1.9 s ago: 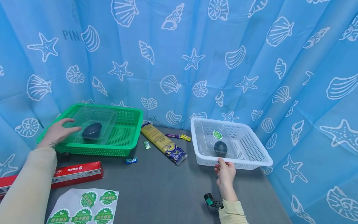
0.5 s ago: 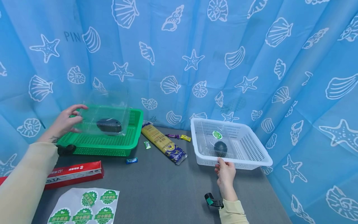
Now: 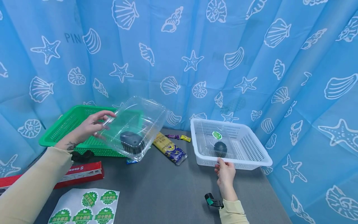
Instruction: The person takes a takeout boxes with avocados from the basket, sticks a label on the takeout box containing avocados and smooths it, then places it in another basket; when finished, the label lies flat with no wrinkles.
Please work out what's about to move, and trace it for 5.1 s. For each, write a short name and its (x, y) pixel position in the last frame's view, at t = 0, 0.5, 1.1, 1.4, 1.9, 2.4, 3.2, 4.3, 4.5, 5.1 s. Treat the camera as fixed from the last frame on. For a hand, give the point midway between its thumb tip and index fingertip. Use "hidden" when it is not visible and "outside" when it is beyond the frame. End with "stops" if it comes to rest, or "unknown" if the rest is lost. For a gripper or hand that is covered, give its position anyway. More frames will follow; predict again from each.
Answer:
clear plastic takeout box with avocado: (134, 128) (157, 173) (164, 197) (164, 198) (164, 197) (165, 197) (165, 176) (169, 172) stops
round green label sticker: (89, 199) (89, 199) (89, 199) (89, 199) (89, 199) (89, 199) (89, 199) (89, 199) (90, 197) (96, 202)
left hand: (113, 121) (135, 153) (150, 177) (151, 178) (142, 164) (140, 189) (147, 167) (93, 190) (83, 198) (83, 197)
right hand: (224, 158) (224, 158) (224, 158) (224, 158) (221, 166) (197, 187) (195, 173) (207, 176) (206, 176) (209, 174)

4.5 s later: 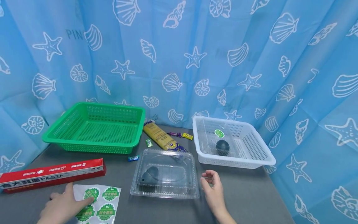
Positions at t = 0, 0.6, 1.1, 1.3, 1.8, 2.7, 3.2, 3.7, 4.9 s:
white sheet of green labels: (89, 205) (91, 208) (104, 169) (130, 162) (148, 172) hidden hidden (92, 203) (92, 203)
round green label sticker: (91, 194) (97, 199) (106, 154) (130, 148) (159, 156) (171, 155) (173, 156) (173, 157) (165, 151)
left hand: (85, 195) (85, 193) (93, 158) (118, 154) (148, 161) unknown
right hand: (207, 175) (210, 173) (200, 167) (175, 172) (159, 162) (179, 160) (181, 160) (181, 161) (171, 154)

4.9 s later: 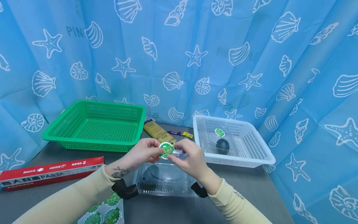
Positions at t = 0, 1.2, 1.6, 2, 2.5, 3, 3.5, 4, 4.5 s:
round green label sticker: (166, 150) (168, 161) (167, 163) (168, 163) (168, 163) (168, 163) (164, 163) (165, 166) (165, 167)
left hand: (167, 151) (173, 162) (171, 166) (163, 173) (135, 162) (148, 170) (143, 164) (142, 155) (127, 143)
right hand: (172, 153) (174, 164) (171, 164) (177, 172) (203, 168) (197, 168) (188, 179) (194, 179) (200, 168)

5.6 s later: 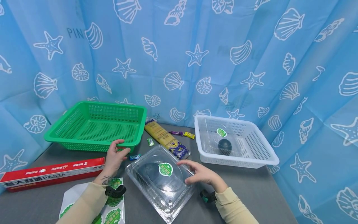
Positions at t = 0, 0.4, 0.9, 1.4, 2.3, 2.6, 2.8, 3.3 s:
clear plastic takeout box with avocado: (162, 182) (164, 181) (172, 177) (198, 150) (254, 137) (258, 138) (257, 137) hidden
round green label sticker: (166, 169) (166, 168) (174, 163) (201, 140) (260, 128) (265, 130) (263, 129) hidden
right hand: (184, 172) (188, 172) (197, 168) (224, 149) (281, 138) (286, 139) (285, 139) unknown

